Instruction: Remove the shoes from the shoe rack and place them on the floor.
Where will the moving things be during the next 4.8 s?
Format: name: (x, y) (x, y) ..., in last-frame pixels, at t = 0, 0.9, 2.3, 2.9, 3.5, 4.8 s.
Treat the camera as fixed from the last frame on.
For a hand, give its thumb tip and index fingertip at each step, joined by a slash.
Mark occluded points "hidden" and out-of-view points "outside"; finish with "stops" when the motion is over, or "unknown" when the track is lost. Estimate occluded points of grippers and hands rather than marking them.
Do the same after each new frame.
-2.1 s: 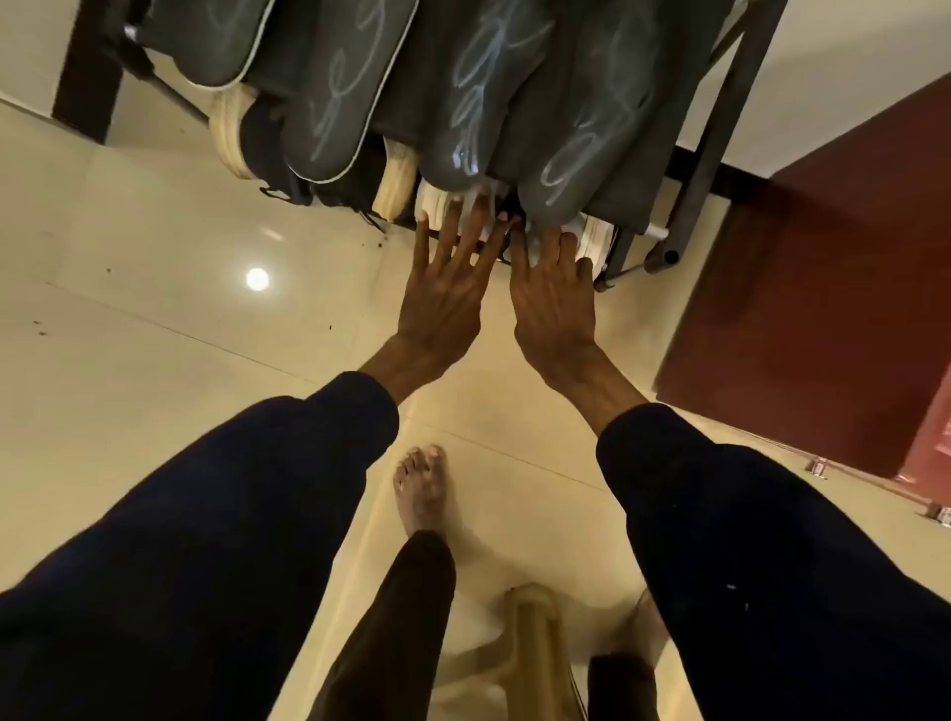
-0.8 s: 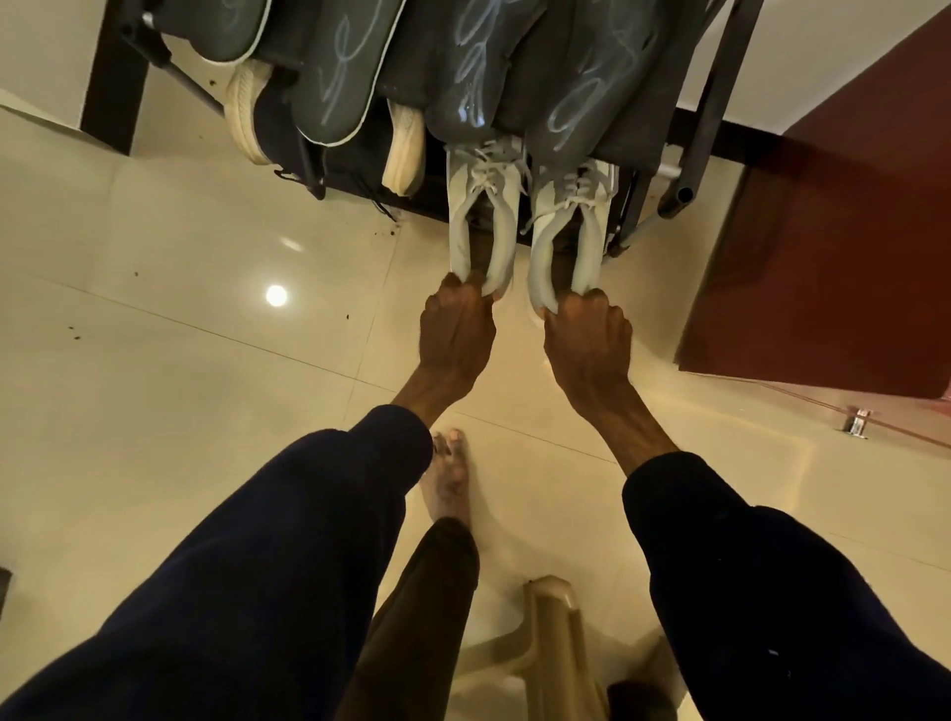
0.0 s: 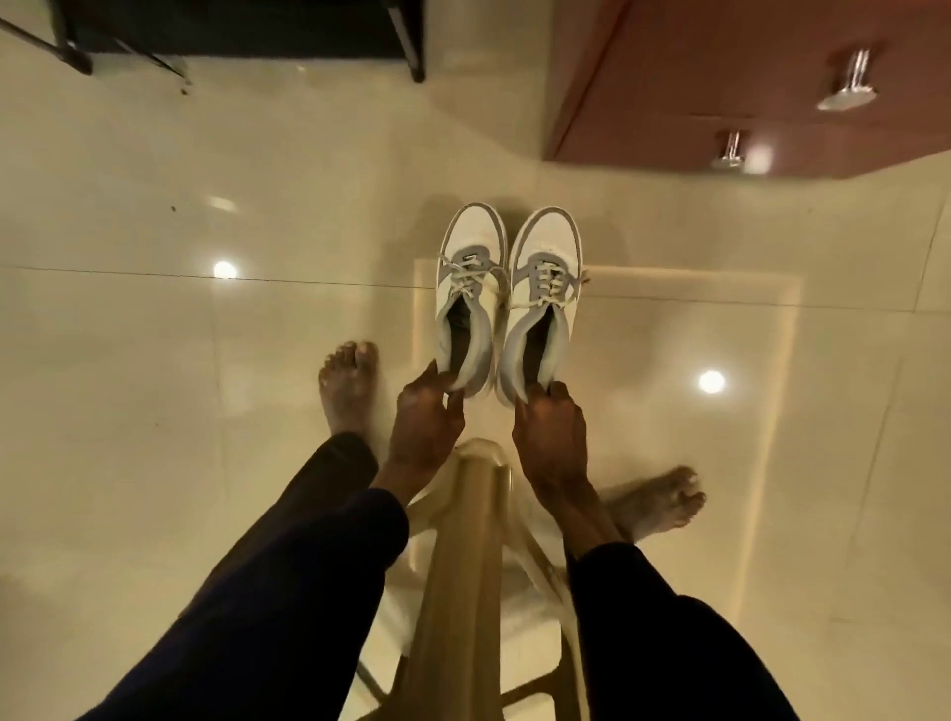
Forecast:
white and grey sneaker: (470, 294) (499, 324) stops
white and grey sneaker: (542, 297) (589, 321) (589, 300) stops
black sneaker: hidden hidden outside outside (191, 136) (359, 251)
black sneaker: hidden hidden outside outside (330, 144) (445, 248)
left hand: (461, 396)/(468, 384) (467, 356)/(464, 336) outside outside (189, 234)/(169, 235) (320, 309)/(286, 273)
right hand: (530, 416)/(531, 406) (550, 394)/(540, 376) outside outside (301, 271)/(304, 257) (386, 325)/(366, 259)

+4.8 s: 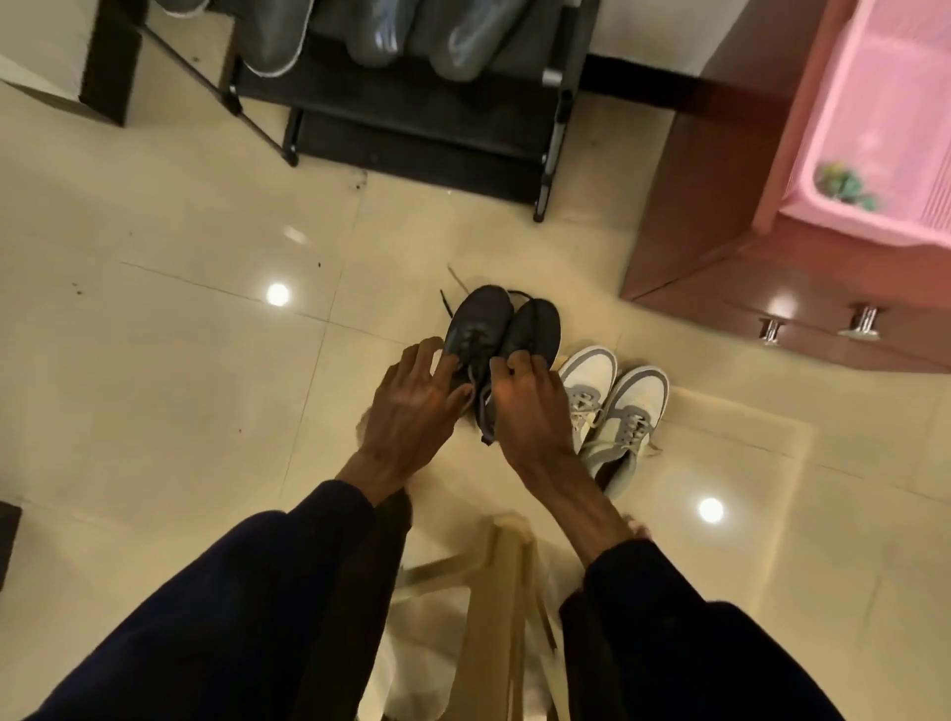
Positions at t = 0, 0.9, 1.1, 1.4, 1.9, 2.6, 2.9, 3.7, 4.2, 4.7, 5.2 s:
dark insole with white edge: outside outside outside outside outside (315, 217) (557, 375) (673, 485) (679, 474) stops
dark insole with white edge: outside outside outside outside outside (408, 243) (602, 400) (697, 518) (709, 500) stops
left hand: (465, 386)/(453, 358) (287, 89)/(279, 90) (236, 63)/(231, 70) outside/(191, 30) outside/(198, 21) (331, 353)/(331, 335) (520, 474)/(521, 465) (645, 539)/(626, 521) (616, 538)/(618, 534) (616, 451)/(612, 443) (368, 178)/(379, 184)
right hand: (503, 407)/(501, 357) (366, 126)/(376, 87) (313, 88)/(329, 59) (261, 43)/(278, 81) (268, 62)/(261, 61) (423, 342)/(418, 342) (578, 485)/(586, 493) (666, 564)/(667, 570) (662, 564)/(662, 573) (685, 488)/(689, 484) (493, 199)/(491, 204)

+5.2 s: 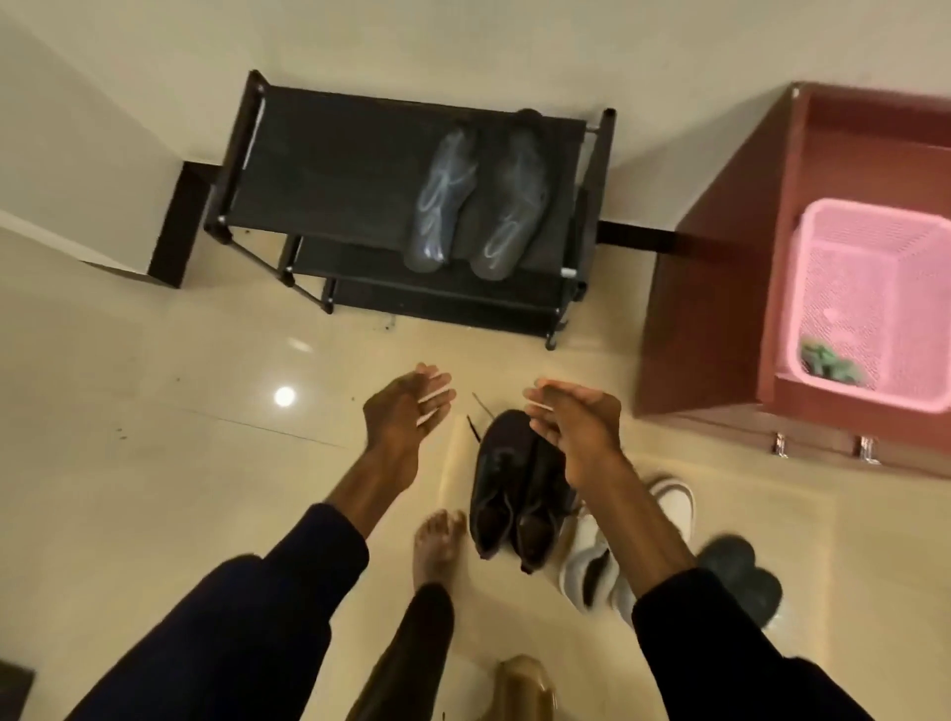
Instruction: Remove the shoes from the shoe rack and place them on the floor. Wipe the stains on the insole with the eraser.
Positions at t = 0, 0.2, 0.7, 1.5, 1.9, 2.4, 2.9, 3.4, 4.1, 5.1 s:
worn black insole with chalk marks: (441, 198) (441, 198) (443, 189) (594, 522) (735, 663) (764, 671) (742, 661) stops
worn black insole with chalk marks: (514, 201) (514, 201) (512, 189) (646, 517) (770, 687) (773, 691) (743, 689) stops
small green eraser: (842, 369) (842, 369) (842, 369) (842, 369) (842, 369) (842, 369) (842, 369) (842, 369) (842, 369) (881, 363)
left hand: (425, 367)/(432, 366) (398, 293)/(400, 295) (428, 222)/(423, 231) (598, 571)/(589, 556) (750, 720)/(736, 698) outside/(762, 708) (743, 718)/(723, 694) (821, 691)/(819, 687) (842, 466)/(827, 462) (762, 479)/(760, 472)
right hand: (532, 378)/(529, 380) (497, 295)/(496, 311) (501, 227)/(511, 235) (679, 585)/(681, 584) outside outside outside outside outside/(950, 516) (895, 370)/(875, 346)

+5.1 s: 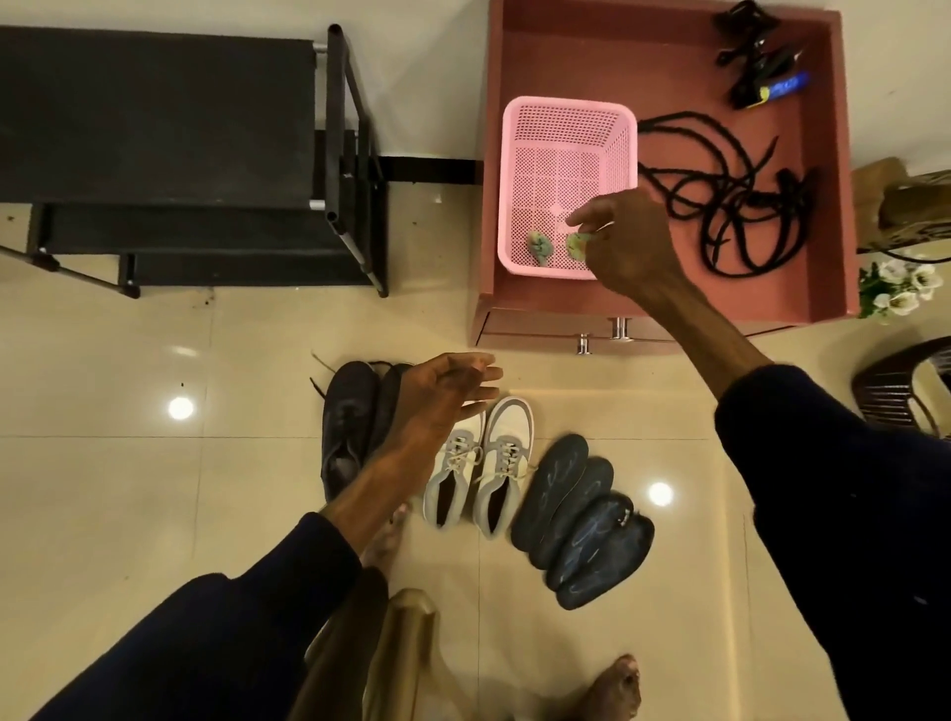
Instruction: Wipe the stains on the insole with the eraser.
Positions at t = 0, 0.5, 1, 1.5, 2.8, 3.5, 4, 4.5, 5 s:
worn black insole with chalk marks: (588, 538) (588, 538) (588, 538) (594, 532) (707, 655) (678, 619) (682, 614) (671, 596) (690, 600)
small green eraser: (578, 245) (638, 478) (652, 590) (635, 592) outside (680, 704) (656, 700) (675, 681) (619, 694)
left hand: (481, 367)/(487, 362) (551, 497)/(557, 493) (598, 562)/(599, 555) (581, 574)/(574, 574) (671, 698)/(690, 707) (657, 657)/(669, 647) (658, 651)/(678, 652) (646, 631)/(664, 631) (653, 650)/(667, 638)
right hand: (590, 250)/(573, 231) (645, 485)/(643, 474) (657, 588)/(656, 583) (637, 590)/(638, 585) outside (655, 712)/(653, 709) (649, 712)/(643, 703) (664, 693)/(663, 683) (621, 709)/(615, 693)

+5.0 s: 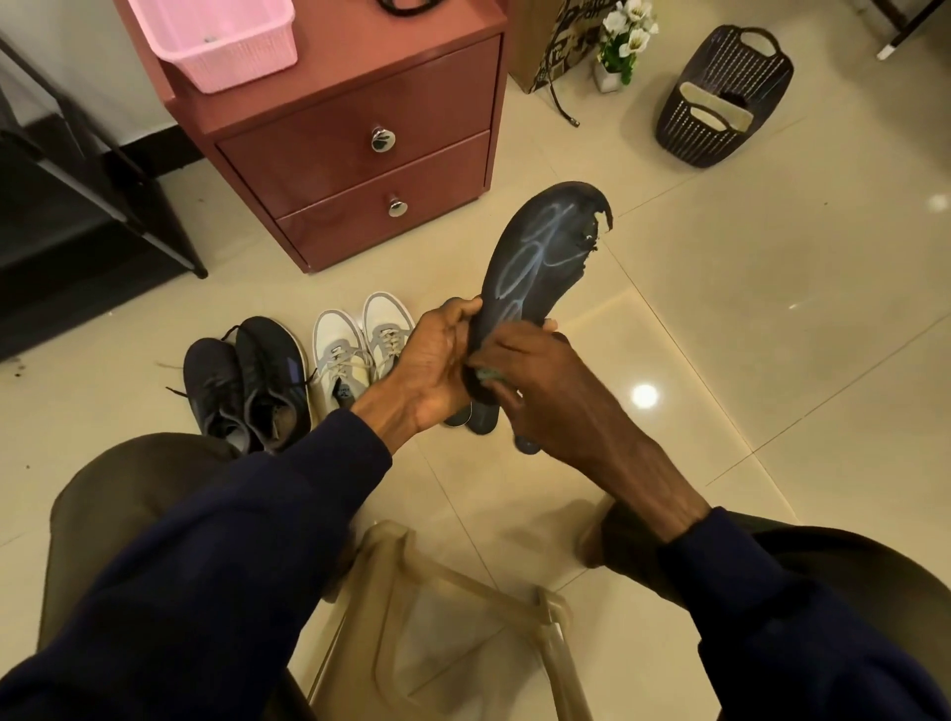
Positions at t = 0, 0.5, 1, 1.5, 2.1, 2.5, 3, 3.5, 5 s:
worn black insole with chalk marks: (532, 282) (526, 291) (531, 300) (535, 304) (536, 297) (515, 266) (491, 266) (498, 268) (529, 308)
small green eraser: (487, 373) (518, 325) (506, 343) (513, 342) (523, 342) (483, 383) (522, 344) (474, 368) (519, 317)
left hand: (489, 309)/(520, 315) (478, 295)/(524, 306) (488, 303)/(521, 319) (489, 304)/(521, 325) (487, 289)/(518, 317) (456, 278)/(507, 299) (445, 271)/(497, 280) (456, 275)/(506, 287) (494, 306)/(525, 322)
right hand: (500, 388)/(480, 371) (522, 338)/(519, 328) (509, 360)/(502, 339) (498, 375)/(490, 364) (506, 367)/(499, 359) (487, 387)/(479, 377) (522, 357)/(517, 336) (500, 378)/(490, 361) (517, 325)/(514, 307)

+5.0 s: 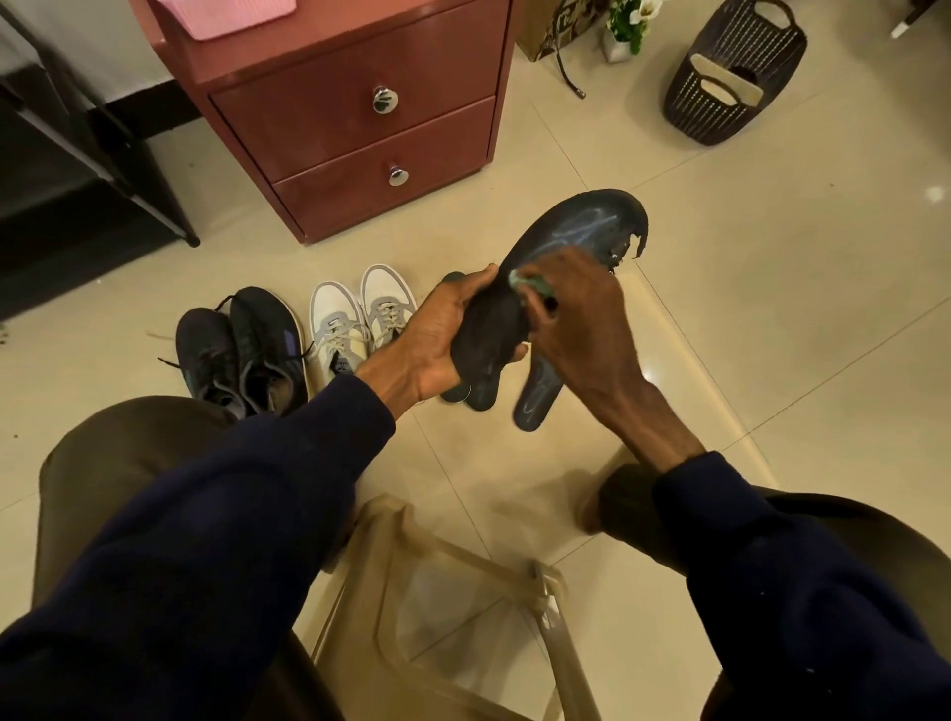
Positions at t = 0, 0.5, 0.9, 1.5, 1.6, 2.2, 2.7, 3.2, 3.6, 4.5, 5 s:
worn black insole with chalk marks: (538, 275) (511, 264) (477, 230) (490, 232) (482, 246) (505, 233) (505, 236) (503, 234) (506, 238) (538, 261) (496, 257)
small green eraser: (528, 284) (506, 301) (474, 345) (479, 342) (488, 324) (501, 298) (485, 297) (483, 306) (462, 332) (506, 319) (481, 351)
left hand: (502, 272)/(533, 289) (463, 244)/(514, 264) (434, 232)/(492, 241) (449, 234)/(501, 243) (444, 234)/(496, 243) (462, 233)/(507, 238) (461, 240)/(512, 245) (457, 235)/(501, 246) (459, 242)/(506, 255) (485, 255)/(531, 277) (453, 250)/(506, 267)
right hand: (526, 292)/(523, 273) (489, 322)/(484, 304) (465, 347)/(469, 328) (472, 344)/(471, 323) (478, 334)/(482, 311) (502, 312)/(515, 284) (492, 304)/(508, 282) (491, 317)/(494, 297) (476, 341)/(470, 319) (494, 331)/(488, 324) (482, 351)/(480, 341)

